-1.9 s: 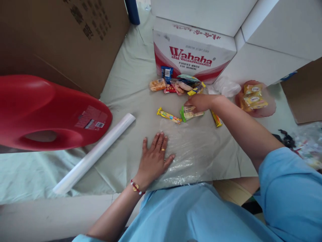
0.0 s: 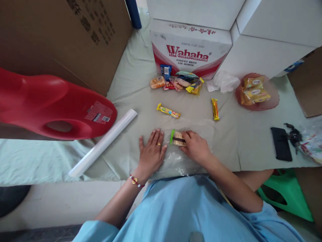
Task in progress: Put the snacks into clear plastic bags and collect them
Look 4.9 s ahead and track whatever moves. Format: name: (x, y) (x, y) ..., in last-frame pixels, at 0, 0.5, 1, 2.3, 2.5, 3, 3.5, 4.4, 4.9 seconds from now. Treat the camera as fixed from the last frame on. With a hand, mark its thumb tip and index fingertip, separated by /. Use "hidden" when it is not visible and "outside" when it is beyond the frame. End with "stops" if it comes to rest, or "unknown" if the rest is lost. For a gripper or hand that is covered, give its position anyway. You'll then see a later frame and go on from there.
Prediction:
clear plastic sheet: (184, 148) (184, 148) (182, 148) (181, 137) (179, 137) (178, 139) (183, 142) (186, 143) (180, 142)
left hand: (164, 146)/(164, 133) (164, 147)/(162, 134) (149, 172)/(162, 165) (178, 150)/(188, 140) (178, 148)/(185, 141) (175, 152)/(184, 148) (164, 129)/(160, 132) (181, 155)/(185, 143) (180, 157)/(186, 147)
right hand: (181, 146)/(179, 135) (183, 146)/(179, 138) (203, 176)/(195, 170) (190, 137)/(185, 135) (185, 125)/(186, 116) (186, 147)/(176, 141) (186, 153)/(175, 148) (201, 143)/(203, 140) (186, 140)/(186, 140)

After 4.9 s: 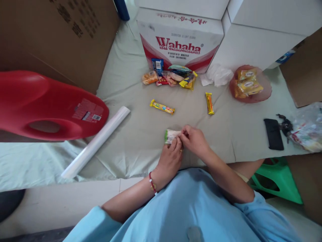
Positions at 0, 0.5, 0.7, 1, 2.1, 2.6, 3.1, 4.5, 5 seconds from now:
green-edged cracker packet: (176, 137) (175, 136) (176, 136) (178, 135) (255, 96) (253, 94) (251, 93) (249, 89) (249, 89)
clear plastic sheet: (176, 137) (175, 136) (176, 136) (178, 135) (256, 95) (253, 94) (251, 93) (249, 89) (249, 89)
clear plastic sheet: hidden hidden hidden hidden hidden hidden hidden (222, 74) (190, 125)
left hand: (176, 152)/(183, 141) (156, 150)/(163, 147) (162, 139)/(160, 135) (173, 136)/(168, 132) (180, 133)/(176, 130) (177, 139)/(179, 135) (178, 140)/(182, 138) (182, 130)/(185, 130) (178, 119)/(183, 116)
right hand: (181, 135)/(182, 135) (179, 149)/(173, 136) (179, 149)/(173, 137) (177, 143)/(174, 137) (255, 98)/(254, 97) unknown

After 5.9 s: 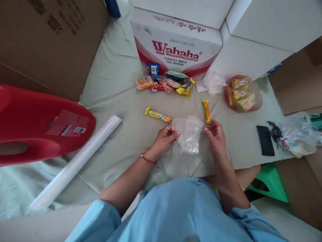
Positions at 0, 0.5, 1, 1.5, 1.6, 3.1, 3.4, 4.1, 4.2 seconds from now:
clear plastic sheet: (189, 134) (189, 130) (198, 139) (189, 141) (189, 142) (191, 149) (191, 149) (190, 148) (189, 146)
left hand: (182, 132)/(177, 134) (185, 139)/(179, 139) (169, 135)/(166, 126) (173, 126)/(171, 130) (172, 125)/(170, 129) (161, 129)/(156, 124) (175, 143)/(176, 144) (183, 150)/(184, 146) (172, 149)/(175, 143)
right hand: (207, 129)/(211, 122) (194, 129)/(194, 128) (226, 141)/(227, 139) (221, 138)/(220, 129) (205, 146)/(198, 142) (172, 168)/(172, 168) (171, 178)/(165, 173) (170, 178)/(164, 171) (171, 181)/(163, 171)

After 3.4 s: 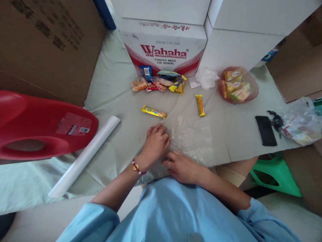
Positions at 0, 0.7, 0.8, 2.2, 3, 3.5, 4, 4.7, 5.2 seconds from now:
clear plastic sheet: (185, 143) (185, 142) (184, 140) (177, 144) stops
yellow snack bar with colourful print: (154, 112) (154, 112) (154, 112) (154, 112) (153, 111) (182, 104) (208, 97) (185, 138) (183, 133)
yellow and dark blue snack bar: (178, 83) (178, 83) (178, 83) (178, 83) (178, 83) (177, 84) (206, 92) (185, 139) (182, 133)
yellow snack bar with red stripe: (200, 105) (200, 105) (200, 105) (200, 105) (200, 105) (200, 105) (200, 105) (186, 144) (176, 146)
left hand: (170, 138)/(171, 139) (177, 144)/(178, 141) (167, 143)/(171, 138) (172, 158)/(178, 150) (164, 144)/(161, 130) (163, 145)/(161, 130) (163, 144)/(161, 130) (163, 143)/(158, 128) (164, 143)/(158, 128)
right hand: (167, 171)/(161, 166) (166, 171)/(161, 165) (167, 173)/(159, 164) (156, 171)/(144, 171) (152, 115)/(153, 108) (179, 82)/(176, 81) (197, 94)/(204, 94) (188, 145)/(188, 142) (184, 142)/(181, 134)

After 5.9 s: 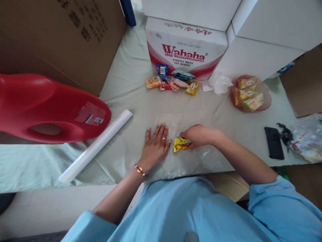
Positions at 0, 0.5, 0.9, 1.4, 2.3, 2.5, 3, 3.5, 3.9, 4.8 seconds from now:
clear plastic sheet: (185, 146) (185, 146) (185, 146) (185, 146) (183, 145) (185, 144) (184, 139) (185, 140) (184, 139) (179, 137)
yellow snack bar with colourful print: (185, 141) (193, 133) (183, 142) (186, 144) (186, 144) (186, 144) (186, 144) (182, 144) (183, 144) (185, 143)
left hand: (170, 141)/(169, 127) (169, 141)/(169, 127) (169, 141)/(169, 127) (157, 171)/(168, 167) (157, 157)/(158, 158) (158, 154)/(158, 156) (161, 140)/(157, 146) (156, 140)/(155, 140) (179, 159)/(191, 146) (182, 151)/(189, 146)
right hand: (190, 149)/(184, 140) (185, 143)/(185, 134) (181, 150)/(177, 137) (210, 173)/(205, 167) (206, 172)/(204, 171) (211, 163)/(210, 165) (207, 134)/(207, 136) (180, 148)/(175, 147) (185, 146)/(177, 142) (188, 138)/(186, 140)

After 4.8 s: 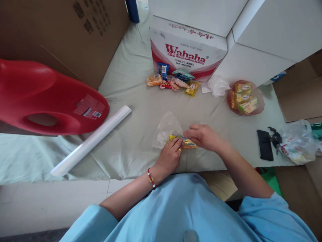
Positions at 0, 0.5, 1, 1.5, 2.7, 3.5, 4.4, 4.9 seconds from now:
clear plastic sheet: (176, 136) (183, 141) (181, 143) (183, 139) (177, 137) (179, 133) (220, 122) (234, 106)
yellow snack bar with colourful print: (183, 142) (180, 141) (177, 141) (178, 138) (177, 137) (179, 133) (220, 122) (234, 106)
yellow and dark blue snack bar: (181, 138) (180, 137) (178, 137) (178, 134) (177, 134) (179, 129) (215, 121) (234, 105)
yellow snack bar with red stripe: (185, 146) (180, 146) (179, 146) (180, 144) hidden (179, 137) (224, 123) (234, 107)
left hand: (179, 150)/(186, 144) (157, 143)/(161, 146) (165, 144)/(161, 146) (178, 153)/(181, 141) (169, 159)/(177, 155) (166, 140)/(165, 134) (194, 130)/(193, 126) (192, 130)/(193, 127)
right hand: (186, 136)/(183, 138) (185, 150)/(177, 149) (181, 152)/(176, 145) (190, 146)/(185, 141) (173, 146)/(173, 139) (179, 140)/(175, 134) (227, 117)/(222, 116) unknown

